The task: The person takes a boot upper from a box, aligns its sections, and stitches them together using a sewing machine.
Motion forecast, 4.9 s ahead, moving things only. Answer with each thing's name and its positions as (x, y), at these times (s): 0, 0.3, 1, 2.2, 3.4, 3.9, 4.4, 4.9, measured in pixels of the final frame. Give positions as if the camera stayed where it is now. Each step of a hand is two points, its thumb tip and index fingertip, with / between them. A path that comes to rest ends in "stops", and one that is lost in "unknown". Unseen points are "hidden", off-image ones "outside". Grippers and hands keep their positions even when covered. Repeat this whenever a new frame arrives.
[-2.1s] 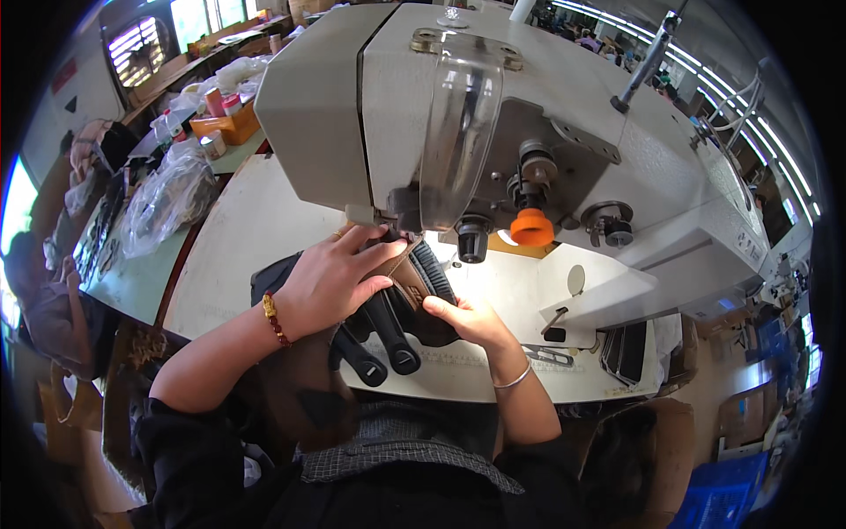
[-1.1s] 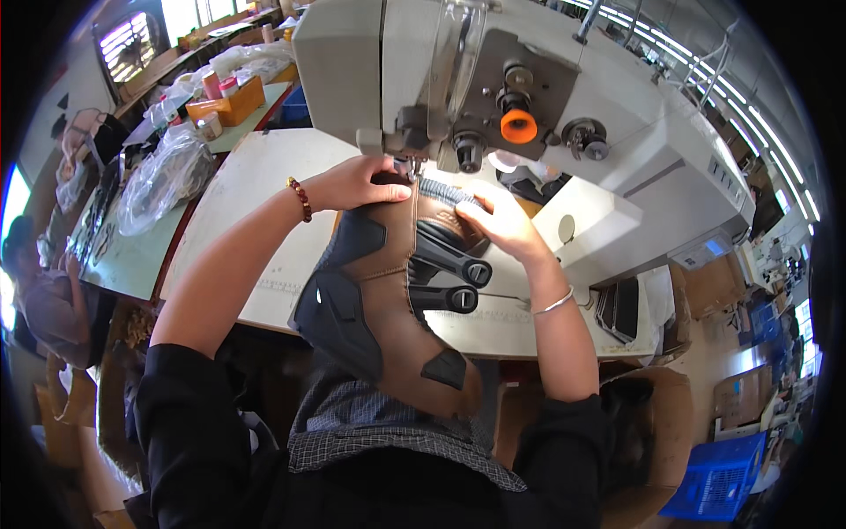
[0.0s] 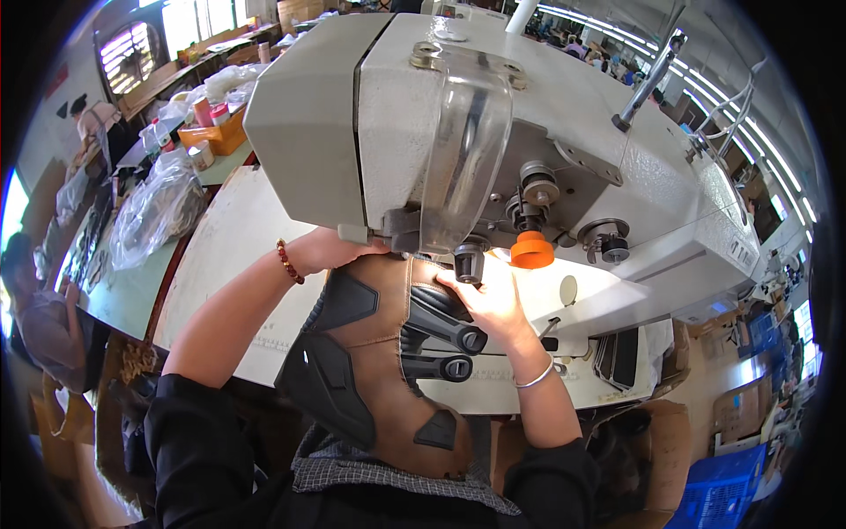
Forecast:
brown and black boot upper: (379, 350) (382, 347) (368, 340) (327, 274) (306, 282) (301, 284) stops
left hand: (388, 249)/(399, 228) (389, 248)/(396, 228) (397, 244)/(404, 228) (377, 310)/(394, 263) (398, 314)/(400, 281) (398, 321)/(398, 292) stops
right hand: (446, 278)/(449, 271) (446, 274)/(454, 274) (445, 275)/(448, 266) (379, 333)/(384, 324) (387, 344)/(379, 342) (387, 343)/(379, 337) (387, 338)/(381, 323) (385, 344)/(382, 324)

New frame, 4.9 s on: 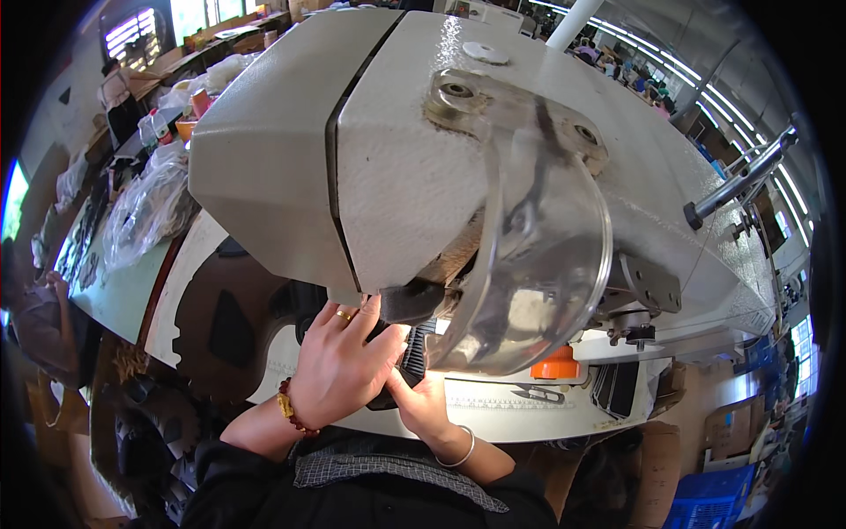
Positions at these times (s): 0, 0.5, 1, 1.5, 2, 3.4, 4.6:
left hand: (394, 350)/(395, 328) (388, 352)/(393, 333) (384, 348)/(389, 334) (382, 349)/(392, 332) (386, 335)/(373, 326) (371, 330)/(389, 303) (365, 313)/(383, 300)
right hand: (380, 373)/(377, 353) (374, 377)/(383, 339) (379, 369)/(384, 330) (387, 359)/(384, 332) (392, 346)/(393, 319) (415, 347)/(424, 336) (420, 331)/(415, 316)

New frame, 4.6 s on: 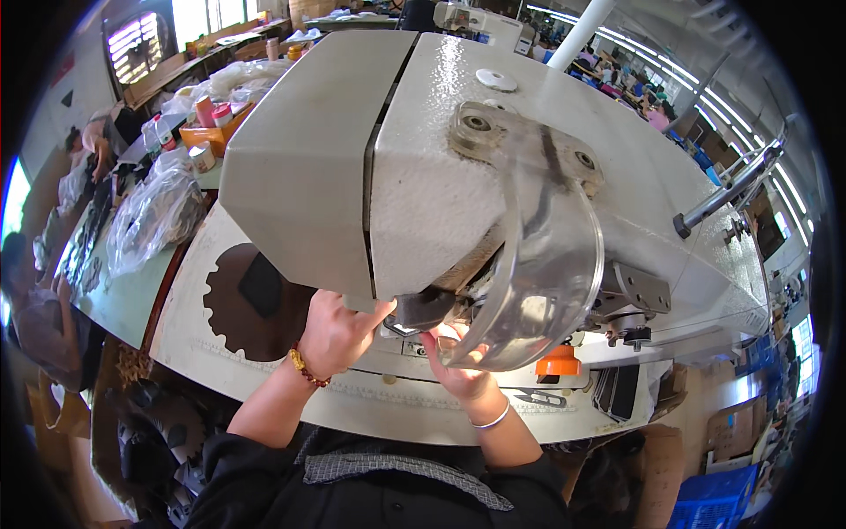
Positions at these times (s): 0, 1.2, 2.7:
brown and black boot upper: (288, 302) (290, 311) (326, 373)
left hand: (371, 320)/(389, 306) (373, 305)/(385, 295) (397, 247)/(415, 227)
right hand: (425, 337)/(420, 322) (428, 318)/(434, 319) (434, 320)/(428, 311)

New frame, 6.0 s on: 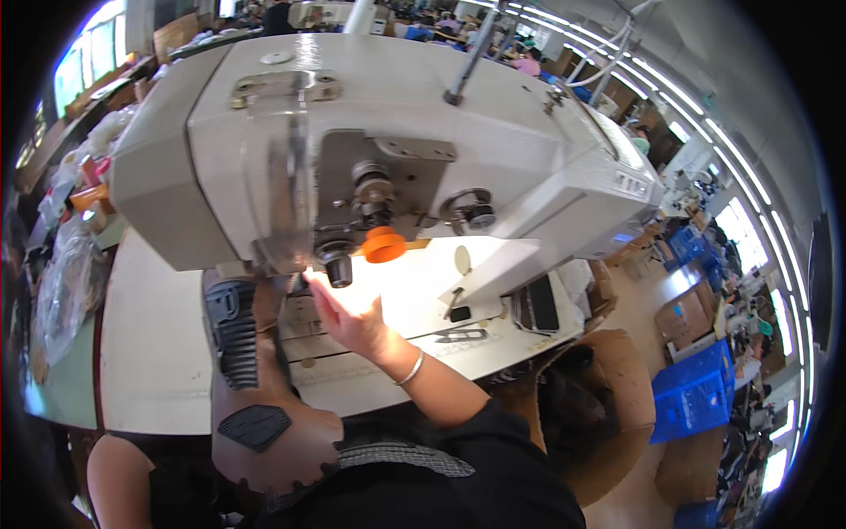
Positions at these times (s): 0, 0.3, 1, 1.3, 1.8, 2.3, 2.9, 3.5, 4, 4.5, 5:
brown and black boot upper: (262, 370) (254, 374) (255, 384) (253, 385) (295, 389) (291, 384) (298, 380) (305, 383) (306, 378) (347, 366) (335, 366)
right hand: (318, 294)/(323, 293) (317, 288)/(306, 276) (309, 288)/(298, 278) (308, 291)/(296, 279) (316, 296)/(305, 283) (311, 294)/(301, 281) (315, 301)/(302, 287) (286, 340)/(314, 348) (287, 335)/(293, 345) (318, 329)/(301, 334) (314, 329)/(294, 330)

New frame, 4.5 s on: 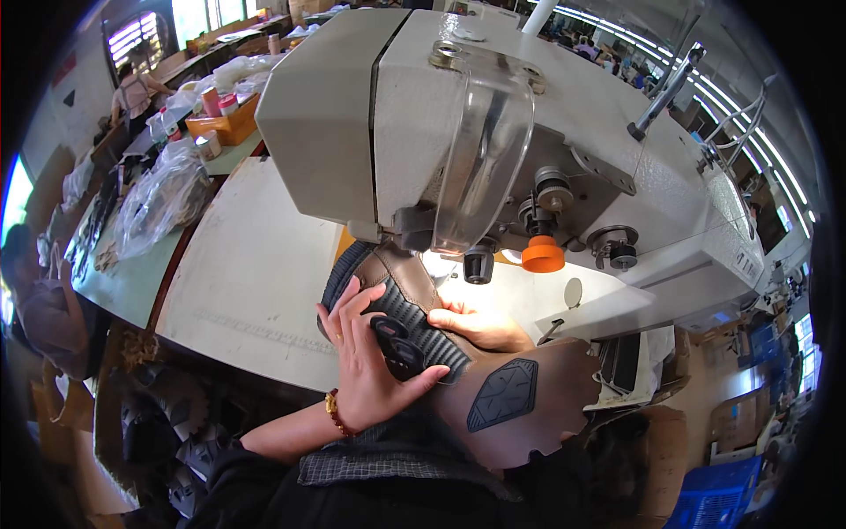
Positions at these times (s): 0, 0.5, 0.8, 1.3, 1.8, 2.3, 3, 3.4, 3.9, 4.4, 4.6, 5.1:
brown and black boot upper: (443, 360) (432, 355) (418, 353) (399, 354) (395, 351) (391, 341) (389, 337) (387, 330) (381, 322) (375, 309) (374, 309) (368, 311)
left hand: (443, 368)/(384, 303) (425, 356)/(384, 305) (412, 347)/(379, 301) (366, 323)/(362, 301) (358, 311)/(354, 290) (350, 303)/(351, 279) (352, 285)/(351, 263) (353, 272)/(345, 245) (350, 267)/(342, 231) (357, 248)/(353, 218) (357, 246)/(350, 218) (355, 242)/(353, 234)
right hand: (428, 315)/(407, 314) (424, 313)/(402, 307) (416, 314)/(395, 305) (401, 312)/(387, 303) (394, 303)/(384, 294) (398, 295)/(387, 287) (406, 302)/(397, 302) (410, 295)/(398, 296) (410, 299)/(400, 292) (408, 294)/(411, 308) (409, 298)/(401, 301) (410, 301)/(404, 302)

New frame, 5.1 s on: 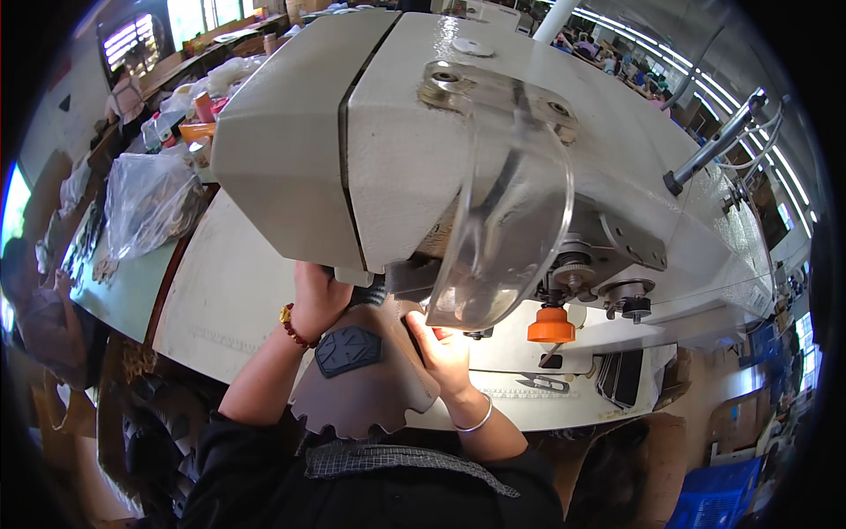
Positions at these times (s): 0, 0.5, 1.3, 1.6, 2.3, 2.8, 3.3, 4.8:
brown and black boot upper: (365, 331) (358, 318) (342, 301) (337, 292) (335, 284) (330, 295) (299, 316) (338, 305)
left hand: (351, 258)/(349, 250) (363, 262)/(359, 246) (344, 249)/(344, 227) (345, 238)/(345, 214) (355, 230)/(357, 201) (332, 223)/(335, 191) (290, 374)/(297, 377) unknown
right hand: (409, 322)/(402, 321) (414, 316)/(403, 317) (395, 316)/(381, 333) (391, 311)/(381, 330) (391, 309)/(383, 321) (377, 311)/(382, 319) (341, 339)/(348, 319) (405, 321)/(397, 315)

